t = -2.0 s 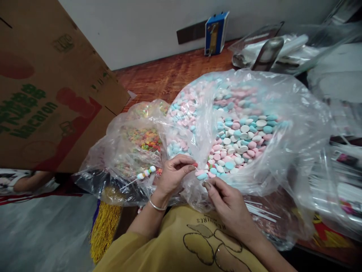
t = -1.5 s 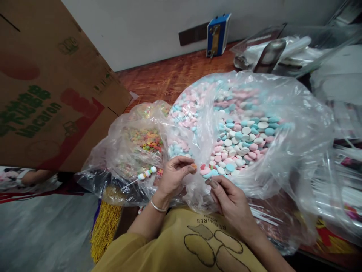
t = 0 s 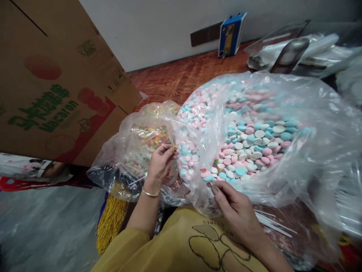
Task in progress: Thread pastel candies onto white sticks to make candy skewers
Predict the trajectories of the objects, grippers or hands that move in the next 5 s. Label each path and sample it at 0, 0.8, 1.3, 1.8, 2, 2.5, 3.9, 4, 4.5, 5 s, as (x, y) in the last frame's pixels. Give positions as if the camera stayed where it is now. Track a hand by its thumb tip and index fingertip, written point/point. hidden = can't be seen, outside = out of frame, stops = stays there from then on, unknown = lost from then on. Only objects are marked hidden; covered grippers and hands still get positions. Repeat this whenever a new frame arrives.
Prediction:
white stick with stacked pastel candies: (207, 178) (226, 183) (261, 200) (276, 192) (269, 192) (274, 193) (264, 178) (263, 176) (252, 188) (250, 189)
orange gummy candy: (175, 148) (226, 174) (252, 178) (273, 182) (266, 182) (271, 183) (264, 169) (263, 167) (248, 180) (246, 181)
blue and white macaron candy: hidden hidden hidden hidden hidden hidden (252, 181) (249, 178) (242, 169) (242, 169)
left hand: (174, 148)/(173, 148) (224, 173)/(229, 172) (263, 188)/(268, 197) (219, 165)/(221, 163) (231, 176)/(236, 175) (239, 168)/(243, 171) (260, 188)/(253, 178) (256, 182)/(248, 174) (248, 172)/(239, 164) (248, 175)/(239, 165)
right hand: (213, 189)/(207, 190) (231, 200)/(221, 198) (259, 208)/(254, 220) (276, 202)/(258, 202) (271, 201)/(255, 202) (275, 201)/(258, 204) (256, 186)/(251, 185) (260, 188)/(253, 189) (254, 200)/(251, 212) (253, 199)/(241, 205)

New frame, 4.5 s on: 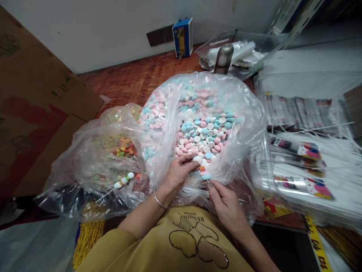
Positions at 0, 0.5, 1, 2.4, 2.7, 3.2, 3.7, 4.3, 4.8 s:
white stick with stacked pastel candies: (206, 175) (205, 177) (206, 174) (166, 179) (176, 173) (176, 173) stops
orange gummy candy: (203, 168) (202, 170) (203, 167) hidden (174, 169) (173, 170) stops
blue and white macaron candy: (197, 160) (198, 160) (201, 162) (161, 170) (171, 163) (170, 164) stops
left hand: (200, 162)/(196, 156) (201, 164)/(197, 157) (203, 166)/(201, 161) (148, 177)/(160, 163) (122, 155)/(126, 151) (127, 142)/(131, 139) (130, 139)/(132, 138) (125, 140)/(128, 138) (131, 140)/(133, 140)
right hand: (207, 185)/(207, 196) (206, 185)/(200, 191) (207, 178)/(199, 182) (174, 191)/(173, 191) (179, 188)/(178, 190) stops

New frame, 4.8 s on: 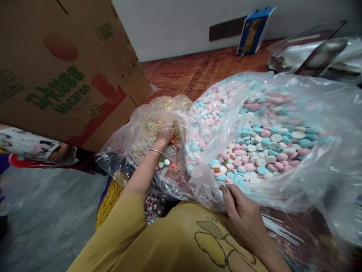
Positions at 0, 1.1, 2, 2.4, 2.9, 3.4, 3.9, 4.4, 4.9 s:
white stick with stacked pastel candies: (220, 176) (221, 186) (269, 200) (303, 200) (300, 196) (301, 197) (303, 198) (292, 193) (293, 182)
orange gummy candy: (217, 171) (218, 180) (272, 190) (302, 195) (299, 191) (301, 193) (303, 194) (292, 188) (293, 178)
blue and white macaron candy: (214, 164) (215, 175) (270, 191) (303, 189) (301, 185) (302, 186) (304, 186) (292, 182) (294, 172)
yellow gummy candy: hidden (211, 167) (271, 176) (301, 181) (297, 176) (299, 178) (301, 179) (288, 174) (293, 164)
left hand: (174, 129)/(175, 130) (215, 172)/(211, 164) (282, 180)/(277, 188) (256, 157)/(258, 158) (260, 165)/(268, 161) (258, 166)/(266, 165) (259, 174)/(263, 175) (282, 174)/(269, 168) (282, 182)/(270, 170)
right hand: (224, 193)/(221, 195) (229, 203)/(226, 214) (266, 209)/(251, 207) (303, 212)/(289, 223) (302, 209)/(289, 219) (303, 211)/(290, 221) (304, 211)/(291, 220) (290, 205)/(275, 203) (287, 195)/(276, 199)

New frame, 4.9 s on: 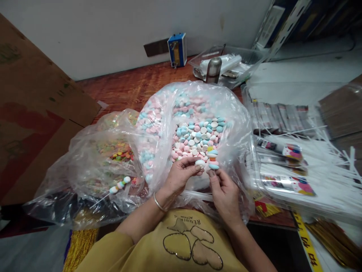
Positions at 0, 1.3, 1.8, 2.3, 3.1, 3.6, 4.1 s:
white stick with stacked pastel candies: (213, 163) (203, 176) (197, 174) (197, 176) (188, 175) (105, 198) (121, 186)
orange gummy candy: (213, 160) (203, 174) (197, 172) (197, 174) hidden hidden hidden
blue and white macaron candy: (212, 155) (201, 169) (195, 167) (196, 169) (187, 168) (122, 187) hidden
yellow gummy candy: (210, 150) (198, 164) (192, 162) (194, 164) hidden hidden hidden
blue and white macaron candy: (200, 164) (194, 159) (193, 159) (192, 158) (184, 158) (98, 184) (126, 183)
left hand: (203, 166)/(200, 159) (196, 162)/(194, 156) (191, 150)/(189, 152) (191, 153)/(195, 159) (180, 151)/(185, 158) (114, 173)/(122, 171) (127, 186)/(122, 172)
right hand: (210, 175)/(208, 180) (207, 186)/(201, 193) (200, 186)/(198, 196) (200, 189)/(197, 196) (195, 191)/(191, 189) (171, 202)/(169, 195) (189, 195)/(189, 191)

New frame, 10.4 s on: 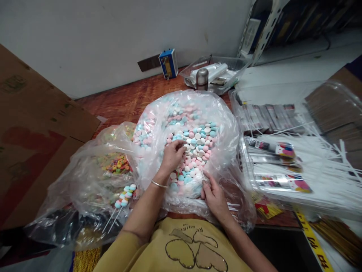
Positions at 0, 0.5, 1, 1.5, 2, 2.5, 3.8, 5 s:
thin white stick: (203, 175) (203, 176) (202, 175) (205, 176) (207, 179) (208, 175) (196, 175) (190, 181)
blue and white macaron candy: hidden hidden hidden hidden hidden (198, 175) (189, 166) (187, 173)
left hand: (185, 147)/(187, 144) (194, 148)/(199, 146) (196, 144)/(199, 142) (200, 147)/(202, 146) (201, 151)/(201, 144) (205, 183)/(202, 171) (194, 171)/(192, 165) (122, 166)/(126, 163)
right hand: (203, 182)/(201, 172) (203, 182)/(201, 172) (203, 182)/(201, 172) (204, 182)/(202, 173) (207, 184)/(204, 176) (203, 176)/(203, 172) (200, 191)/(195, 175) (185, 189)/(189, 185)

